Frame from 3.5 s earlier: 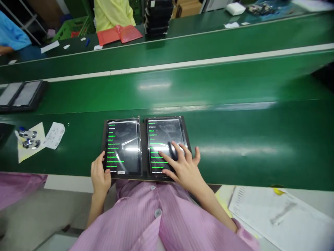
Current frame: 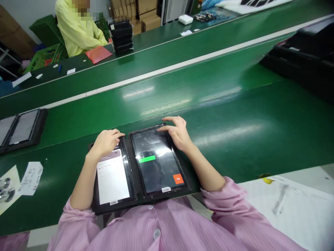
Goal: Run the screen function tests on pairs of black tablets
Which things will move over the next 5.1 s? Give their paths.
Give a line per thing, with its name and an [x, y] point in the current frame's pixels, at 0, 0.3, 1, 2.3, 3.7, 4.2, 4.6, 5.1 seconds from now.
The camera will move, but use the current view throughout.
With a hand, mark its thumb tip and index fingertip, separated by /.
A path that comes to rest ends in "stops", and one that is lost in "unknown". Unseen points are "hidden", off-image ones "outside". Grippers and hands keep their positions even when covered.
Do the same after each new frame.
left hand: [121, 137]/[125, 136] [119, 136]/[121, 137] [127, 145]/[133, 137] [113, 139]/[118, 131] [119, 167]/[125, 137] [118, 165]/[127, 151] [119, 165]/[126, 147] [120, 164]/[126, 148]
right hand: [168, 130]/[158, 133] [166, 128]/[157, 132] [169, 120]/[162, 127] [164, 129]/[162, 117] [168, 143]/[167, 137] [167, 143]/[168, 140] [167, 143]/[166, 136] [167, 143]/[165, 136]

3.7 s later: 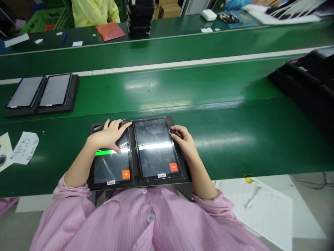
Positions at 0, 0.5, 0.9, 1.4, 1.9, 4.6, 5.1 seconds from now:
black tray with two tablets: [134, 153] [134, 152] [134, 152] [133, 153] [132, 152] outside outside
left hand: [120, 150]/[130, 122] [119, 148]/[130, 137] [120, 148]/[129, 133] [121, 148]/[129, 133] [96, 134]/[102, 124] unknown
right hand: [171, 134]/[171, 129] [170, 135]/[171, 133] [171, 135]/[170, 128] [170, 135]/[169, 128] [149, 150]/[144, 141] outside unknown

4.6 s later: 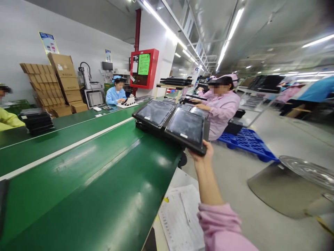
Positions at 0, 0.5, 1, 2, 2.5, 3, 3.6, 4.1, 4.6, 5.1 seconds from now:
black tray with two tablets: [170, 122] [168, 119] [165, 116] stops
black tray with two tablets: [2, 206] [2, 206] [2, 206] outside outside outside outside outside outside outside

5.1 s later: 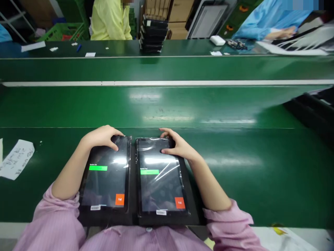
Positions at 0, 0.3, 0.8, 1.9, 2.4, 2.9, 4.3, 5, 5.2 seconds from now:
black tray with two tablets: [134, 178] [134, 177] [132, 178] [127, 180] [129, 179] [120, 173] [125, 162] stops
left hand: [121, 146]/[125, 138] [124, 144]/[124, 139] [123, 142]/[123, 137] [117, 142]/[110, 137] unknown
right hand: [160, 149]/[159, 131] [161, 146]/[158, 132] [162, 144]/[159, 140] [164, 144]/[162, 143] [164, 151]/[160, 144] [158, 159]/[156, 144] [159, 197]/[170, 163] [183, 139]/[169, 139] [166, 142]/[165, 138]

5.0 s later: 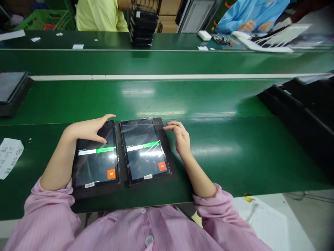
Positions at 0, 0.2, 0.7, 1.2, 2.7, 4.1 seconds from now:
black tray with two tablets: [121, 153] [122, 153] [122, 152] [122, 152] [123, 159] [128, 164]
left hand: [106, 141]/[114, 116] [107, 139]/[116, 126] [105, 139]/[117, 136] [107, 139]/[117, 132] [122, 143]/[120, 130] [114, 132]/[116, 119]
right hand: [172, 128]/[160, 130] [157, 133]/[157, 130] [158, 133]/[158, 131] [157, 134]/[156, 127] [158, 129]/[156, 124] [161, 124]/[159, 116]

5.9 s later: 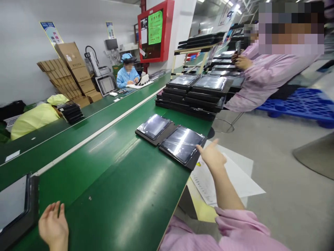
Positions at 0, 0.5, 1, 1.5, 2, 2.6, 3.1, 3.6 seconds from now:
black tray with two tablets: [170, 138] [159, 143] stops
black tray with two tablets: [13, 209] outside outside [46, 221] [96, 241] [97, 240] [94, 239] [91, 241]
left hand: [56, 207]/[52, 207] [17, 239]/[6, 242] [16, 238]/[11, 238] outside outside outside outside outside
right hand: [194, 141]/[211, 139] [74, 180]/[73, 185] [32, 209]/[39, 209] [90, 222]/[100, 214] [148, 203]/[157, 203] [144, 180]/[136, 170] [130, 226]/[121, 207] [136, 200]/[128, 179]

